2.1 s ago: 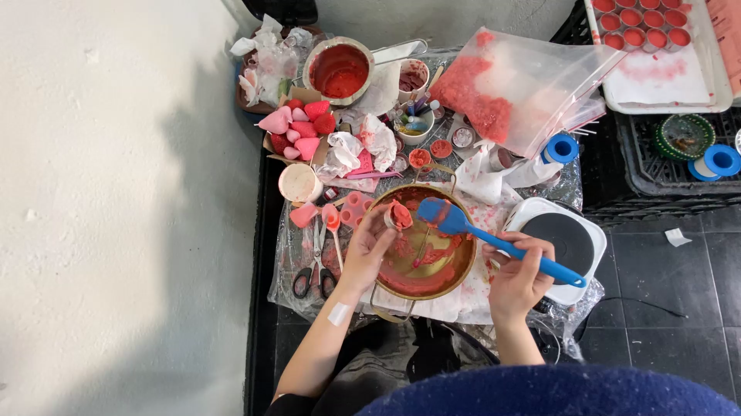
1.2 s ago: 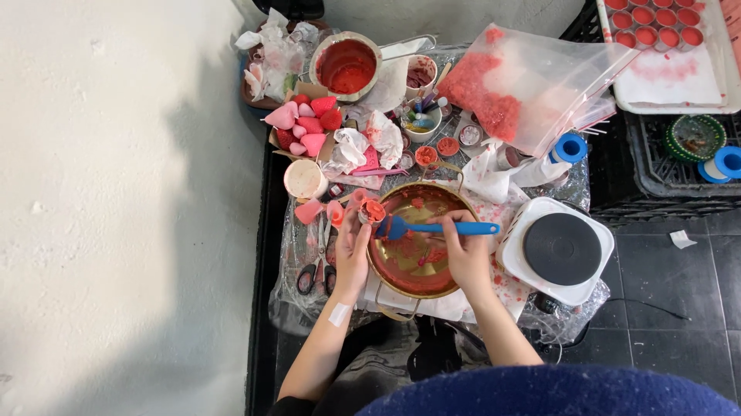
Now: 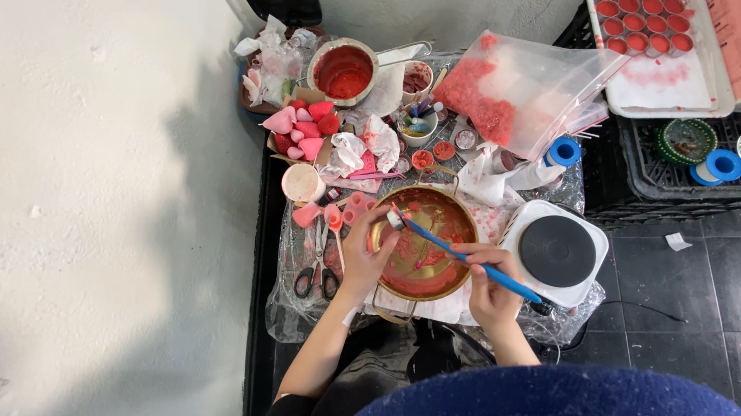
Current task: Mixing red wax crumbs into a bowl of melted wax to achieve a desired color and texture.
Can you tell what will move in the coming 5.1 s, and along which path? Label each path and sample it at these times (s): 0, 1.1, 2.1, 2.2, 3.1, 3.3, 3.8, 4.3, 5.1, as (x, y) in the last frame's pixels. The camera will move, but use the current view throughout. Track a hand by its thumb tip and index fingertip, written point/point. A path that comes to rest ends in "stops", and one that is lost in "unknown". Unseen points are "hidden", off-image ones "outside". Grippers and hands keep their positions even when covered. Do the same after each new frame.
blue silicone spatula: (465, 259) (444, 216) (446, 237) (447, 236) (446, 258) (442, 248) (486, 242) (456, 268) (458, 253)
small metal tealight cup of red wax: (395, 217) (374, 212) (384, 210) (381, 211) (380, 214) (373, 216) (378, 222) (398, 219) (392, 217)
left hand: (397, 235)/(385, 210) (372, 227)/(364, 205) (385, 224)/(371, 203) (381, 223)/(371, 203) (382, 229)/(369, 208) (370, 231)/(364, 209) (374, 237)/(370, 213) (401, 234)/(390, 211) (383, 233)/(383, 206)
right hand: (476, 263)/(473, 258) (462, 204)/(455, 205) (447, 225)/(448, 226) (451, 222)/(450, 224) (452, 244)/(455, 250) (452, 237)/(453, 243) (502, 239)/(500, 239) (462, 278)/(468, 271) (461, 264)/(461, 258)

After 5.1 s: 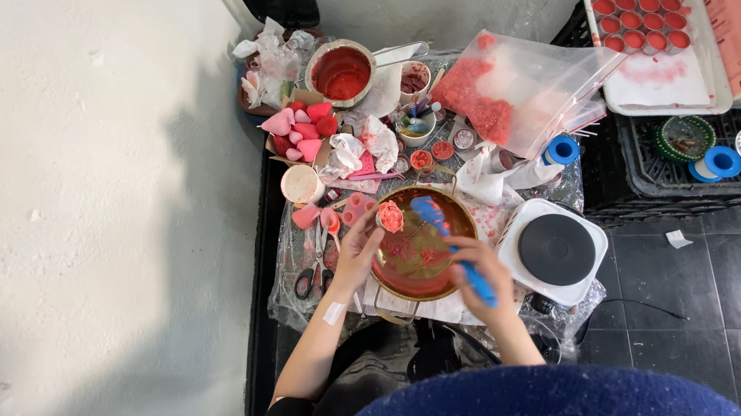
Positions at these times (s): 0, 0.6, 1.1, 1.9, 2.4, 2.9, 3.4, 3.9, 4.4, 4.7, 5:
blue silicone spatula: (455, 251) (405, 281) (405, 281) (405, 281) (405, 281) (405, 281) (413, 259) (473, 255) (480, 254) (496, 242) (458, 261)
small metal tealight cup of red wax: (390, 216) (405, 234) (410, 234) (402, 233) (400, 234) (397, 232) (379, 221) (398, 224) (407, 224) (401, 226) (396, 223)
left hand: (381, 232)/(381, 205) (396, 245)/(403, 221) (398, 244)/(406, 224) (385, 237)/(402, 224) (392, 243)/(400, 221) (383, 238)/(395, 223) (367, 230)/(376, 213) (394, 238)/(393, 215) (406, 240)/(394, 220) (403, 242)/(395, 215) (397, 239)/(393, 214)
right hand: (458, 262)/(458, 256) (427, 238)/(414, 221) (431, 238)/(410, 223) (436, 235)/(427, 220) (427, 239)/(431, 223) (430, 239)/(430, 222) (410, 273)/(402, 263) (476, 252)/(476, 251) (481, 251)/(475, 251) (519, 243)/(504, 241) (476, 271)/(466, 268)

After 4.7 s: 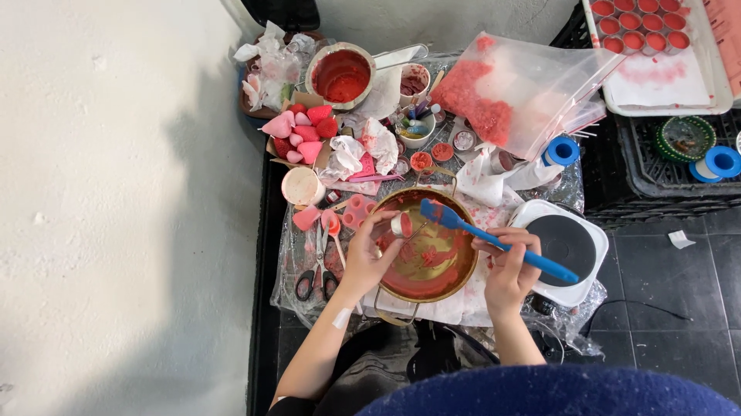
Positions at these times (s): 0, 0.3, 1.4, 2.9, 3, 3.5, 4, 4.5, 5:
blue silicone spatula: (496, 242) (458, 260) (424, 244) (441, 258) (444, 260) (439, 260) (409, 280) (408, 289) (408, 289)
small metal tealight cup of red wax: (401, 225) (396, 223) (398, 219) (394, 214) (395, 213) (394, 215) (368, 206) (399, 223) (405, 229)
left hand: (403, 242)/(394, 215) (397, 239)/(393, 214) (394, 230)/(391, 216) (398, 232)/(386, 211) (397, 231)/(385, 210) (397, 230)/(388, 212) (364, 216)/(359, 195) (397, 237)/(395, 211) (401, 243)/(399, 215)
right hand: (518, 242)/(504, 240) (475, 270)/(466, 267) (436, 278)/(424, 273) (452, 287)/(448, 281) (447, 287)/(445, 282) (446, 277)/(441, 275) (426, 294)/(408, 282) (408, 255)/(406, 217) (414, 256)/(411, 218)

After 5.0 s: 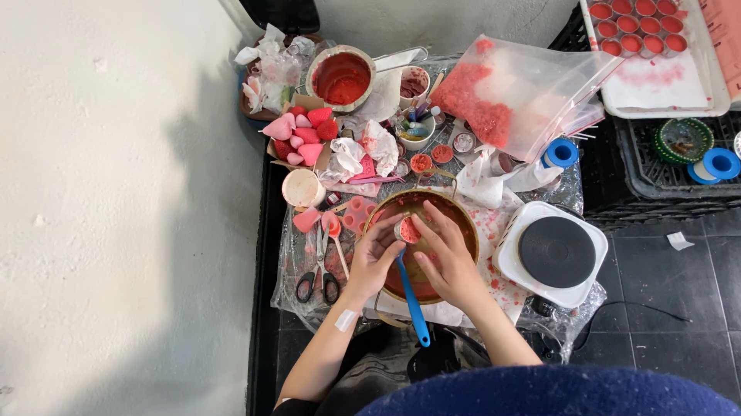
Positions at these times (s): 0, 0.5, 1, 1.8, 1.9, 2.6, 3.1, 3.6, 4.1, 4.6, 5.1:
small metal tealight cup of red wax: (406, 230) (406, 230) (407, 231) (412, 232) (410, 232) (403, 231) (405, 230) (406, 231) (409, 234) (418, 243) (404, 236)
left hand: (403, 244)/(400, 216) (402, 245)/(400, 216) (403, 246)/(401, 218) (410, 249)/(403, 224) (409, 249)/(401, 225) (405, 250)/(394, 223) (410, 246)/(394, 225) (410, 247)/(393, 228) (412, 251)/(398, 218) (418, 261)/(398, 216) (407, 253)/(390, 212)
right hand: (416, 257)/(413, 219) (419, 262)/(418, 224) (417, 263)/(415, 224) (427, 261)/(439, 222) (420, 265)/(426, 224) (418, 265)/(424, 227) (417, 266)/(425, 230) (424, 262)/(431, 224) (434, 247)/(444, 207) (432, 243)/(429, 217) (426, 241)/(427, 225)

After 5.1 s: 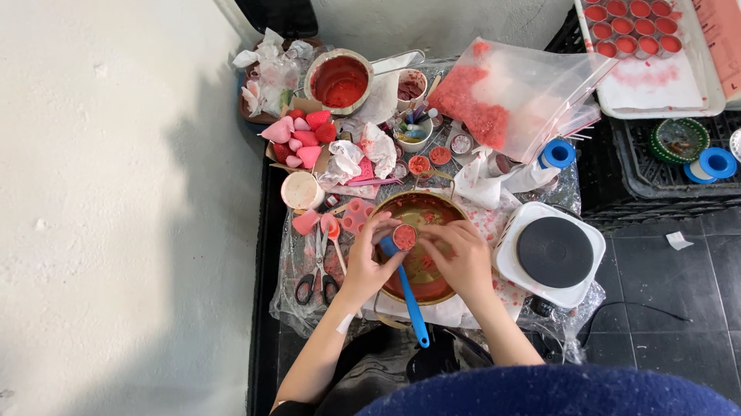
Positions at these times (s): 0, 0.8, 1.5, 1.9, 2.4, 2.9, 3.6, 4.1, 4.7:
small metal tealight cup of red wax: (403, 238) (404, 170) (441, 160) (444, 173) stops
thin wax-coated wick: hidden hidden hidden hidden (415, 232) (397, 233) (379, 230) (403, 241) (395, 236)
left hand: (406, 255)/(389, 214) (408, 184)/(399, 160) (437, 177)/(442, 155) (434, 153)/(434, 141) (399, 236)/(401, 228) (371, 234)/(370, 228) (369, 241)/(367, 235) (409, 251)/(402, 248) (387, 249)/(381, 244)
right hand: (425, 242)/(425, 227) (428, 255)/(413, 237) (424, 237)/(417, 226) (430, 240)/(429, 230) (427, 235)/(432, 228) (422, 242)/(427, 235) (414, 249)/(419, 242) (414, 246)/(411, 237) (444, 225)/(438, 212)

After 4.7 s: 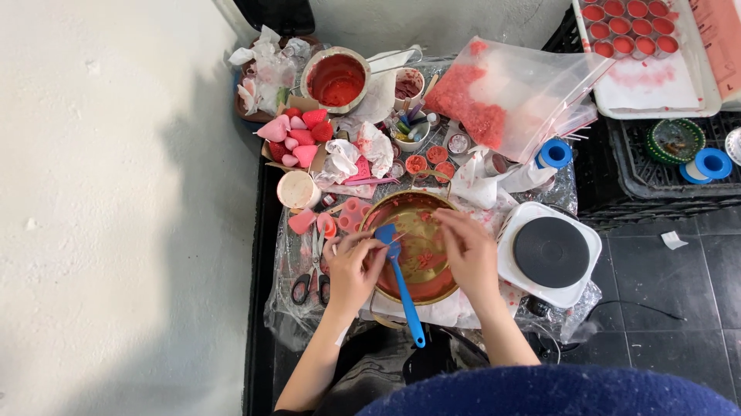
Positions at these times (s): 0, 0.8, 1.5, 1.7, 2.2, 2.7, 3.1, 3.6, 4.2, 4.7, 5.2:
long wooden spoon with red-stained tip: (333, 245) (333, 245) (333, 245) (333, 245) (329, 277) (321, 289) (364, 270) (460, 256) (458, 246) (474, 235) (578, 231)
left hand: (387, 251)/(381, 247) (383, 241)/(382, 240) (353, 266)/(349, 265) (344, 263)/(340, 261) (342, 269)/(324, 264) (337, 278)/(314, 260) (378, 260)/(361, 250) (412, 249)/(402, 248) (391, 230)/(396, 218) (396, 233)/(400, 223) (489, 175)/(480, 159)
right hand: (444, 228)/(439, 215) (420, 245)/(419, 236) (410, 252)/(409, 245) (410, 247)/(411, 242) (405, 255)/(409, 249) (407, 253)/(415, 248) (403, 257)/(401, 232) (445, 243)/(442, 232) (437, 244)/(437, 236) (459, 234)/(462, 234) (566, 234)/(555, 234)

